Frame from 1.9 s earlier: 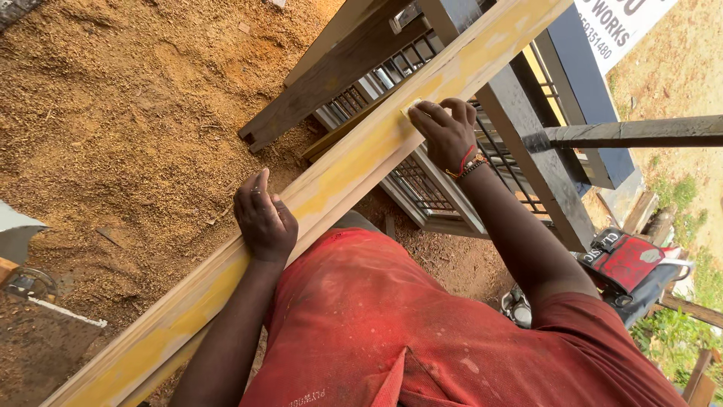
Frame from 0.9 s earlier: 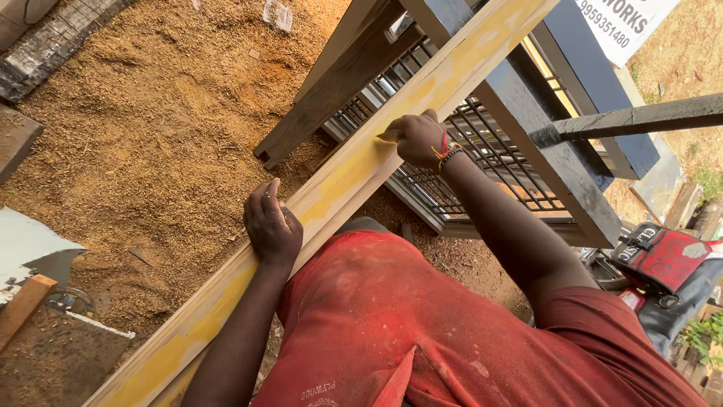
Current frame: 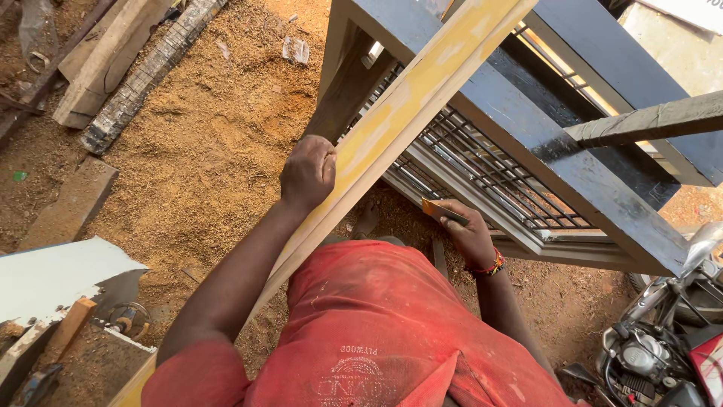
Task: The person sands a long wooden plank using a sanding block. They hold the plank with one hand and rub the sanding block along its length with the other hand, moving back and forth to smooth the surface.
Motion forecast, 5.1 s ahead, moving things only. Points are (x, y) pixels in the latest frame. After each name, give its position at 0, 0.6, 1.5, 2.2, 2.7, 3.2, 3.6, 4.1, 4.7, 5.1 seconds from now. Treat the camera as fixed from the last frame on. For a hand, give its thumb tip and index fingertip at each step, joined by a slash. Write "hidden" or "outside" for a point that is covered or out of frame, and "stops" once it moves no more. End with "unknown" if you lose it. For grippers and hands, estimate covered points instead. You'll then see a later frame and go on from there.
long wooden plank with yellow filler: (333, 187) (287, 233) (196, 286) (196, 286) (174, 281) (144, 290) (155, 264) (171, 246) (124, 269) (158, 268)
small flat grey sanding block with yellow edge: (443, 211) (472, 180) (269, 246) (310, 202) (250, 231) (238, 230) (263, 210) (287, 181) (242, 205) (252, 238)
left hand: (335, 156)/(334, 148) (413, 144)/(429, 114) outside (278, 245)/(278, 215) (173, 331)/(155, 310) (196, 247)/(182, 223) (201, 245)/(190, 218) (206, 246)/(194, 216) (188, 241)/(178, 218) (179, 244)/(164, 217)
right hand: (442, 219)/(432, 204) (470, 184)/(464, 160) (280, 251)/(259, 236) (318, 200)/(305, 185) (258, 241)/(239, 219) (244, 237)/(235, 228) (267, 212)/(264, 205) (289, 180)/(288, 176) (240, 202)/(252, 208) (257, 230)/(261, 234)

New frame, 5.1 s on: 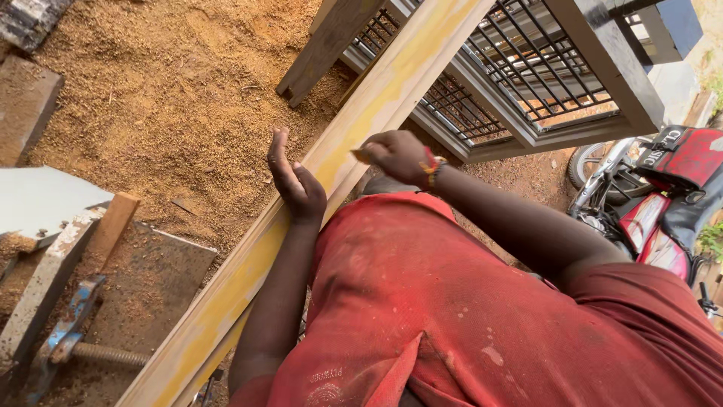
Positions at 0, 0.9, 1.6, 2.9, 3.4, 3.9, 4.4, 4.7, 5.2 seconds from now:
long wooden plank with yellow filler: (311, 187) (242, 225) (242, 225) (242, 225) (344, 120) (313, 110) (326, 108) (320, 108) (340, 126)
small flat grey sanding block with yellow edge: (361, 155) (450, 151) (334, 176) (383, 155) (441, 121) (417, 122) (417, 115) (423, 109) (434, 102)
left hand: (295, 163)/(281, 132) (375, 119)/(374, 80) (264, 302)/(239, 292) (322, 188)/(319, 187) (352, 162)/(346, 136) (293, 141)/(262, 112) (306, 153)/(281, 119) (309, 157)/(265, 120) (334, 180)/(287, 159)
right hand: (372, 146)/(367, 151) (468, 142)/(446, 137) (342, 180)/(321, 161) (384, 167)/(385, 141) (444, 134)/(438, 112) (422, 138)/(417, 115) (417, 132)/(417, 108) (423, 126)/(424, 103) (436, 119)/(435, 97)

